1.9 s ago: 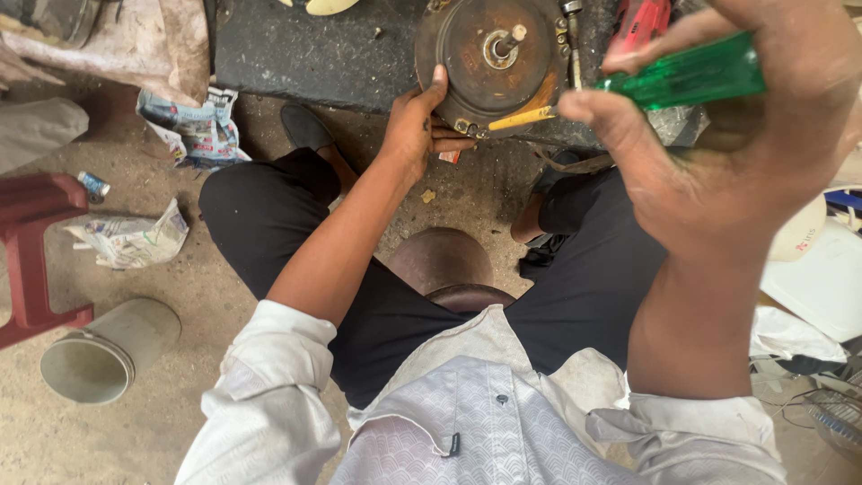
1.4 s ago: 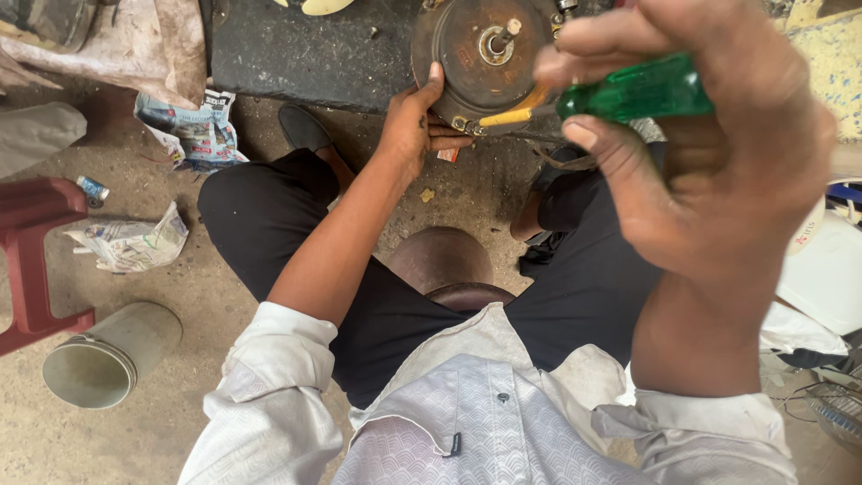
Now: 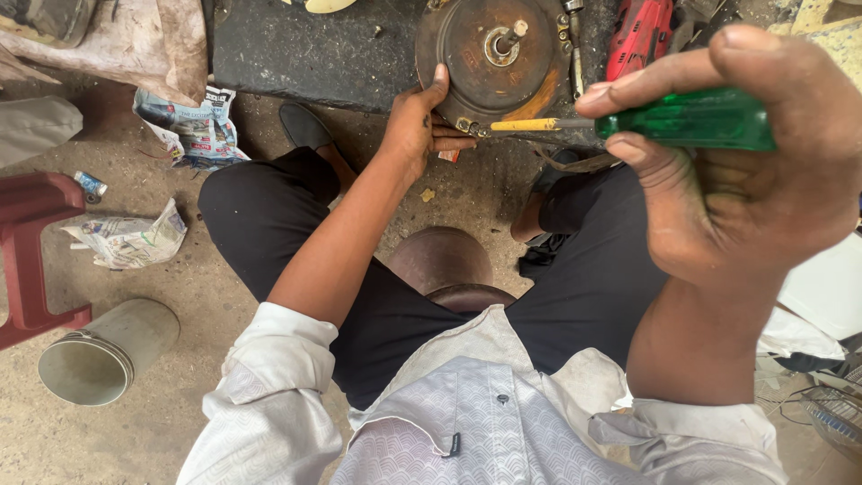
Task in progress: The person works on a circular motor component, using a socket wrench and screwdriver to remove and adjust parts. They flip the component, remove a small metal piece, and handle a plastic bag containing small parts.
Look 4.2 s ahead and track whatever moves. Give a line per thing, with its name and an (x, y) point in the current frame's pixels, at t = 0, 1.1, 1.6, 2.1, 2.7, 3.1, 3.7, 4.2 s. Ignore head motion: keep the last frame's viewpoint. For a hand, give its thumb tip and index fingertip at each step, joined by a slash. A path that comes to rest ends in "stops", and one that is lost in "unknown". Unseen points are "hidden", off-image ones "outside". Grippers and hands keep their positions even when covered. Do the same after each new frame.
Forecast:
green-handled screwdriver with yellow sleeve: (613, 125) (560, 132) (642, 138) (688, 164) (648, 119) (650, 126) (682, 144) (684, 144)
small metal screw: (377, 30) (377, 30) (377, 30) (377, 30) hidden hidden (530, 118) hidden
left hand: (441, 63)/(444, 88) (434, 68)/(443, 90) (439, 81)/(448, 96) (426, 109)/(412, 100) (393, 35)/(383, 17) (497, 130)/(508, 116) (510, 137)/(519, 120) (512, 137)/(534, 104)
right hand: (620, 129)/(733, 59) (710, 158)/(729, 172) outside/(747, 141) outside/(775, 233) (833, 143)/(731, 159) (844, 145)/(737, 169) outside/(800, 181) outside/(806, 177)

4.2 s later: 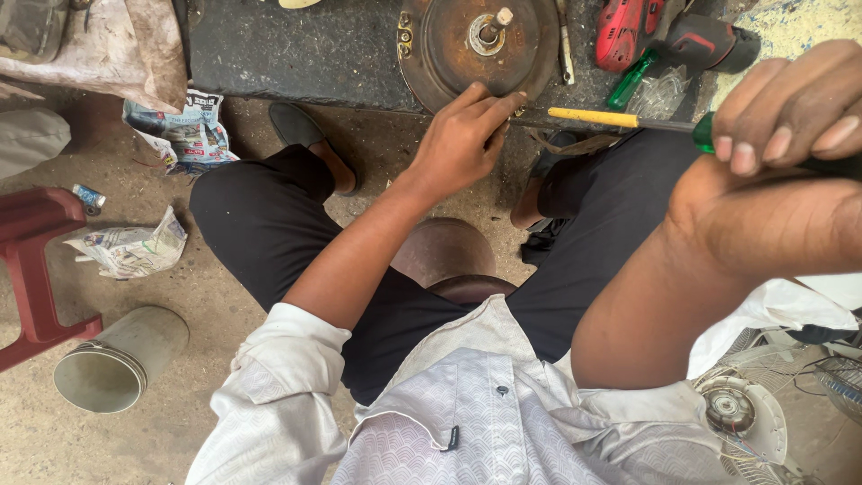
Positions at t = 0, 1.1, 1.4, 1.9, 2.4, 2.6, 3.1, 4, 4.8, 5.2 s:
green-handled screwdriver with yellow sleeve: (676, 127) (666, 129) (665, 128) (676, 137) (660, 134) (659, 133) (661, 112) (657, 91) (704, 62) (683, 84)
right hand: outside/(808, 155) outside/(784, 160) outside/(778, 163) outside/(805, 154) (845, 136)/(838, 109) (821, 125)/(855, 90) (778, 73)/outside (648, 102)/(810, 7) (673, 80)/outside (670, 101)/(805, 14)

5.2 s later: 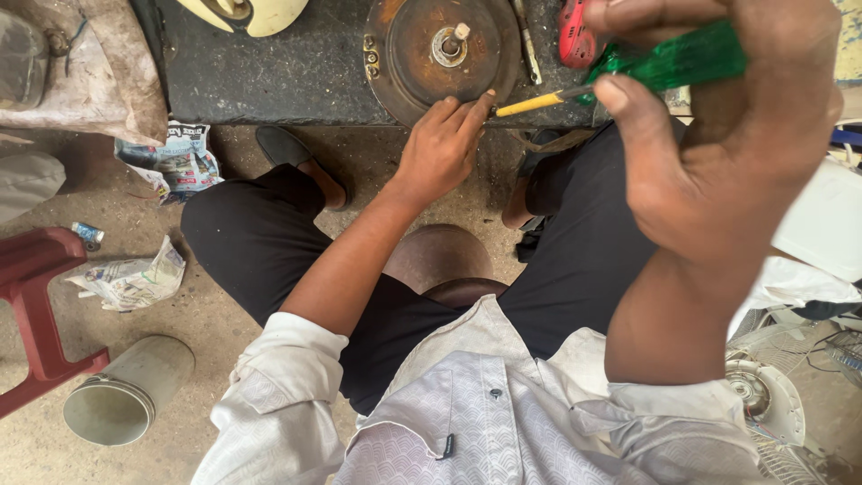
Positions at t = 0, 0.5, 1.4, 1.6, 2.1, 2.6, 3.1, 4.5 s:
green-handled screwdriver with yellow sleeve: (613, 75) (597, 77) (618, 122) (644, 104) (636, 112) (649, 122) (610, 102) (611, 113)
left hand: (475, 127)/(487, 87) (479, 129)/(485, 89) (445, 46)/(463, 15) (442, 40)/(453, 16) (483, 46)/outside (473, 40)/outside (472, 34)/outside (452, 40)/(456, 8)
right hand: (608, 92)/(703, 2) (576, 102)/outside (848, 109)/(756, 131) outside/(770, 113) outside/(768, 133) outside/(786, 145) (829, 73)/(736, 116) (830, 101)/(736, 130)

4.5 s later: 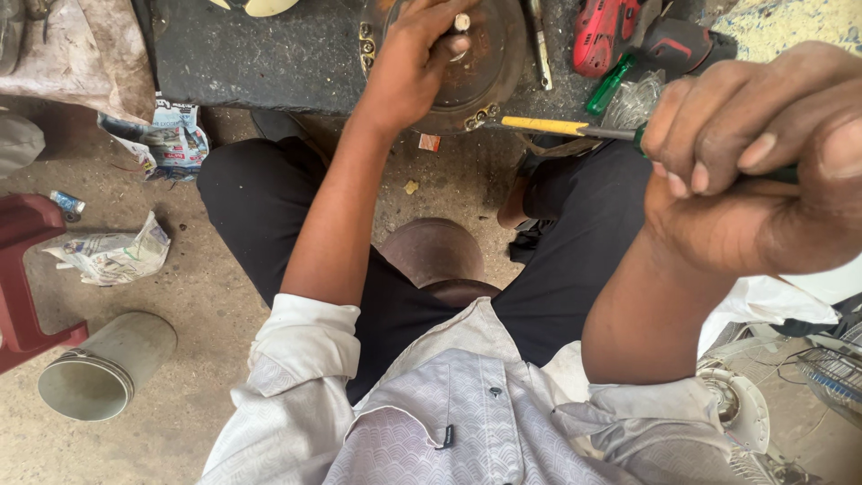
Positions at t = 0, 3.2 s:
green-handled screwdriver with yellow sleeve: (630, 135) (650, 157)
left hand: (465, 39)/(473, 6) (488, 45)/(481, 16)
right hand: (856, 147)/(755, 164) outside/(773, 203)

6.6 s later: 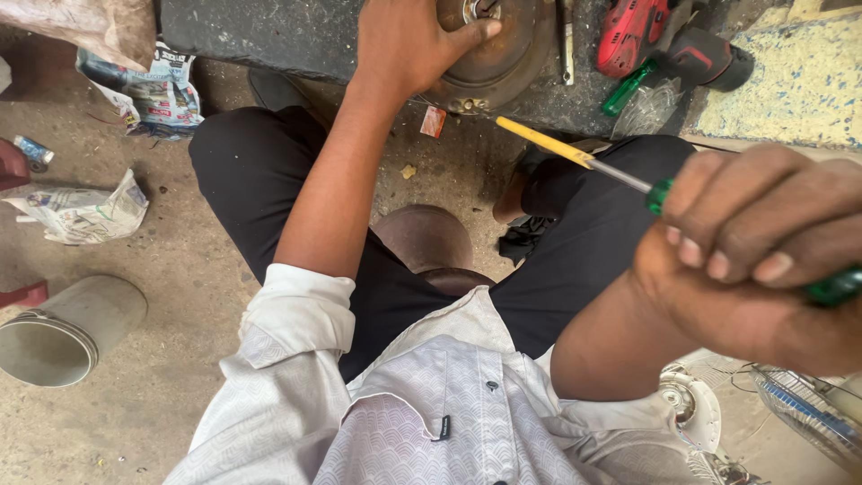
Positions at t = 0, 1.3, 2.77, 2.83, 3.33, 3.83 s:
green-handled screwdriver with yellow sleeve: (646, 189) (642, 180) (675, 88) (671, 91) (710, 168) (680, 158)
left hand: (491, 29)/outside (493, 32)/outside (490, 26)/outside (490, 26)/outside outside unknown
right hand: outside/(767, 272) outside/(748, 284) (681, 112)/(758, 58) (686, 117)/(766, 59) (754, 177)/(828, 158) (765, 181)/(848, 168)

